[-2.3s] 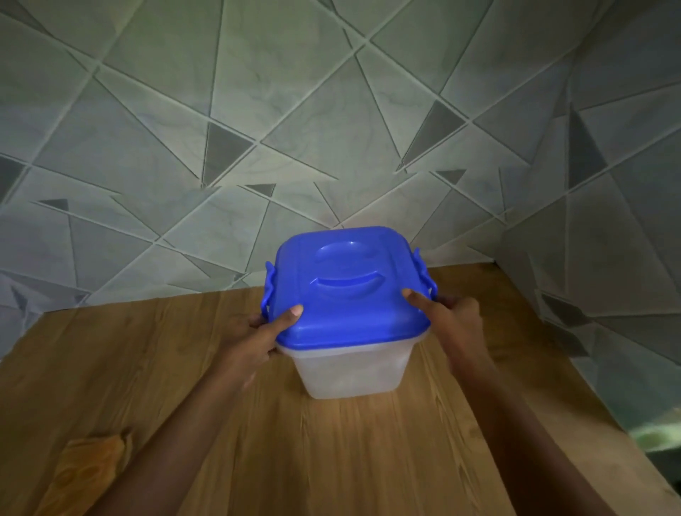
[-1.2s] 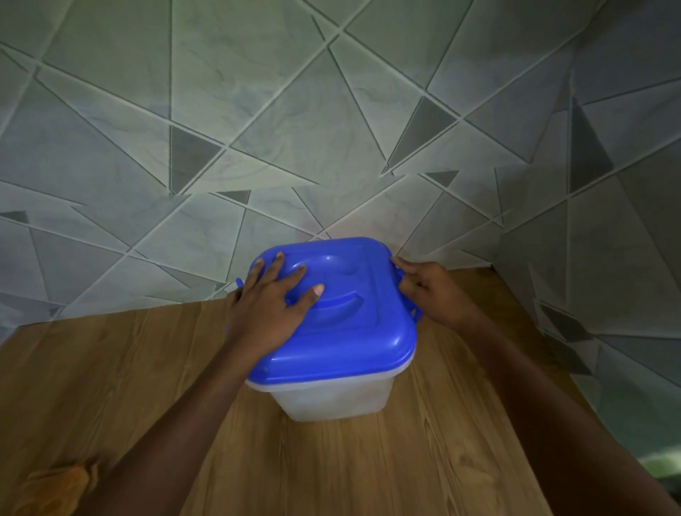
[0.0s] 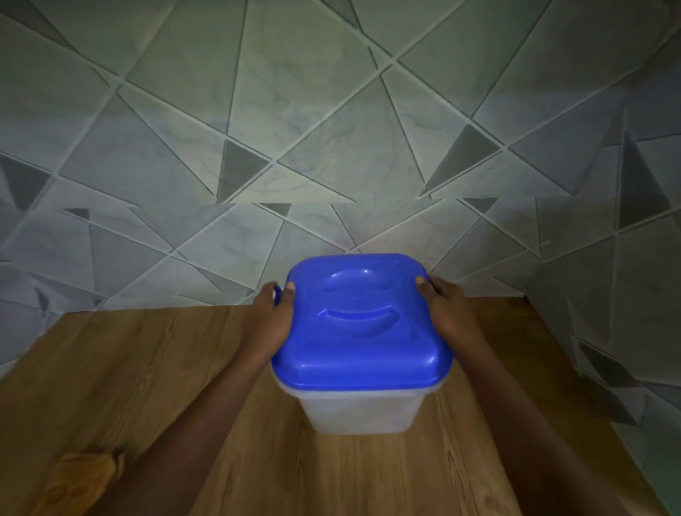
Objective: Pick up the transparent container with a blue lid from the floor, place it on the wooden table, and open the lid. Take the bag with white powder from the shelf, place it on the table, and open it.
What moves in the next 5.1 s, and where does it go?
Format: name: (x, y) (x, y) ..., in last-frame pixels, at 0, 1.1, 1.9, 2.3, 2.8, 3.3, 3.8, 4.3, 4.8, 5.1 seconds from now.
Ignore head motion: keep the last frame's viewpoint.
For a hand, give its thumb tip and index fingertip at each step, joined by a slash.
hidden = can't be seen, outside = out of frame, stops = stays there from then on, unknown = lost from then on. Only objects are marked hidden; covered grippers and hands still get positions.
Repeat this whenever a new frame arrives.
blue plastic lid: (360, 320) (344, 313) (406, 278) (536, 307) (568, 360) (526, 378) (502, 373) (503, 372) (504, 378) (504, 378)
left hand: (290, 284)/(286, 291) (255, 288)/(277, 293) (327, 237)/(335, 239) (483, 274)/(453, 256) (533, 351)/(470, 310) (510, 419)/(470, 370) (483, 420)/(442, 364) (479, 421)/(462, 384) (441, 422)/(442, 404) (325, 408)/(324, 387)
right hand: (417, 275)/(409, 287) (416, 281)/(405, 295) (493, 272)/(491, 276) (626, 329)/(608, 323) (637, 404)/(643, 401) (549, 409)/(547, 410) (514, 408)/(516, 412) (512, 412)/(516, 425) (482, 401)/(481, 407) (385, 384)/(385, 387)

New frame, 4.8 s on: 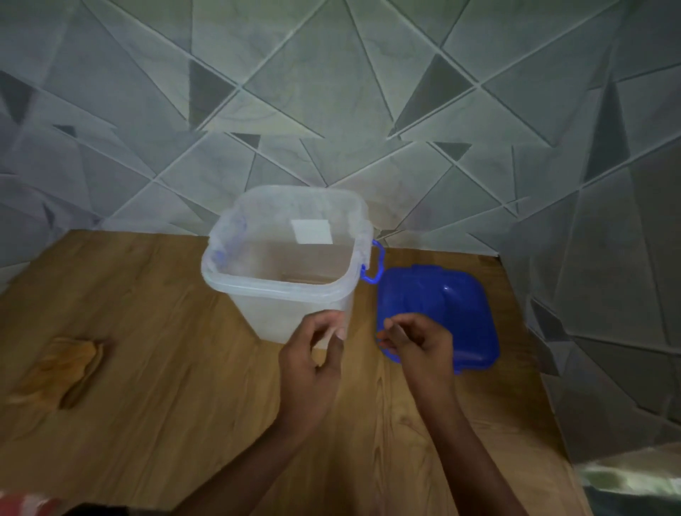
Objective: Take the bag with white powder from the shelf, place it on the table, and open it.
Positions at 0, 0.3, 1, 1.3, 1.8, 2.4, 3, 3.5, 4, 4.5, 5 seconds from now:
left hand: (340, 333)/(342, 317) (215, 295)/(217, 278) outside unknown
right hand: (390, 324)/(385, 328) (280, 287)/(278, 289) outside outside outside unknown

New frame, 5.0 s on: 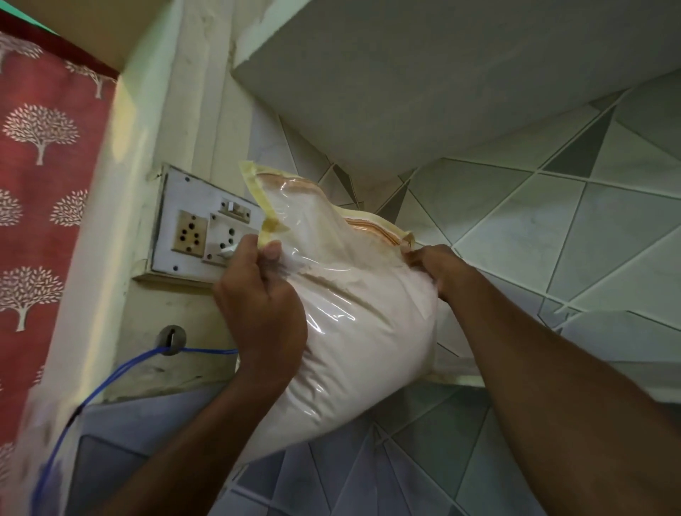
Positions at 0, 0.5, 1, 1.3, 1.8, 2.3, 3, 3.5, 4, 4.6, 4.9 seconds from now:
zip bag of white powder: (340, 314) (307, 347) hidden hidden hidden outside outside outside outside outside outside
left hand: (262, 245)/(279, 269) (50, 182)/(106, 243) unknown
right hand: (397, 256)/(405, 263) (399, 239)/(408, 232) (505, 472)/(524, 476) outside outside outside outside outside outside outside outside

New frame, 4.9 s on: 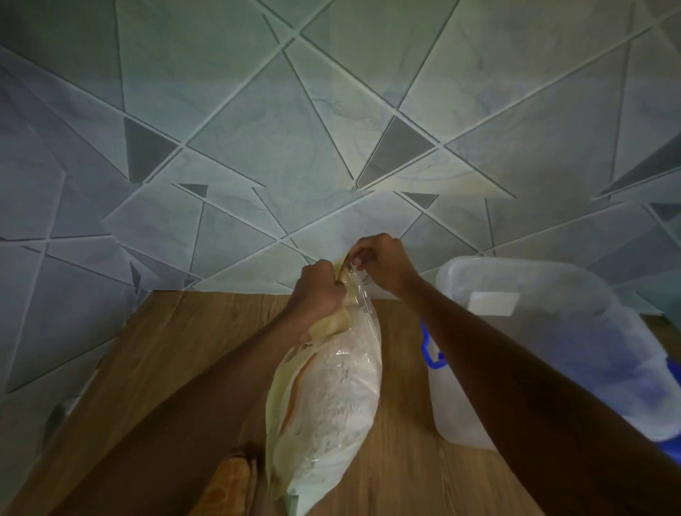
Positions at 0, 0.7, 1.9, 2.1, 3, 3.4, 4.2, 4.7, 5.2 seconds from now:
zip bag of white powder: (327, 392) (326, 381) (323, 394) (320, 399) (322, 404) (310, 418) (320, 397) (320, 391) (323, 398)
left hand: (336, 285)/(328, 286) (334, 257)/(331, 267) (316, 267)/(309, 275) (324, 290)/(296, 322) (282, 336)/(273, 359) (283, 355)/(264, 373) (210, 347)/(212, 316) (213, 338)/(225, 311) (279, 398)/(270, 375)
right hand: (366, 265)/(352, 264) (355, 261)/(351, 261) (334, 349)/(314, 353) (342, 351)/(320, 349) (311, 444)/(275, 442) (310, 389)/(291, 382) (387, 377)/(375, 332) (383, 354)/(374, 320) (320, 298)/(293, 255)

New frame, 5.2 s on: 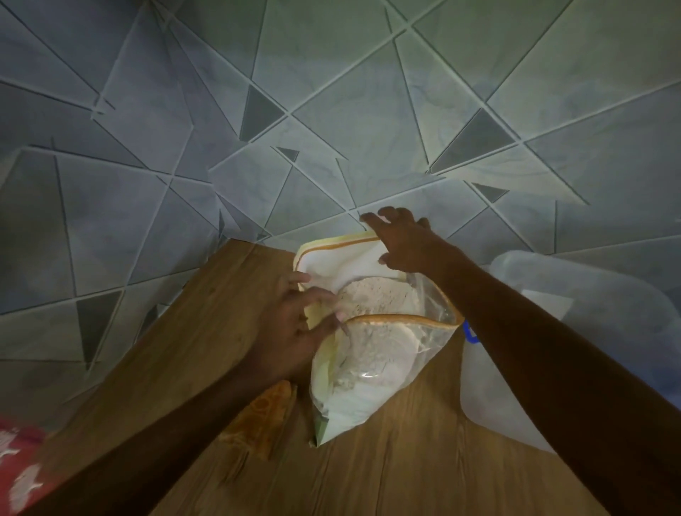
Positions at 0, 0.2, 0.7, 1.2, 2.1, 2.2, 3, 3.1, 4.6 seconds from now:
zip bag of white powder: (372, 335) (370, 334) (366, 309) (355, 286) (349, 297) (348, 298) (344, 303) (347, 302) (341, 300)
folded orange cloth: (262, 419) (262, 419) (262, 419) (262, 419) (262, 419) (262, 419) (226, 404) (221, 402) (221, 402)
left hand: (343, 316)/(336, 302) (352, 334)/(344, 324) (311, 288)/(313, 287) (295, 261)/(291, 256) (289, 256)/(283, 252) (287, 257)/(276, 243) unknown
right hand: (382, 258)/(366, 218) (383, 242)/(373, 236) (412, 224)/(403, 218) (390, 242)/(378, 216) (336, 285)/(334, 264) (338, 279)/(335, 263) (339, 291)/(333, 267) (344, 286)/(336, 264) (363, 281)/(348, 266)

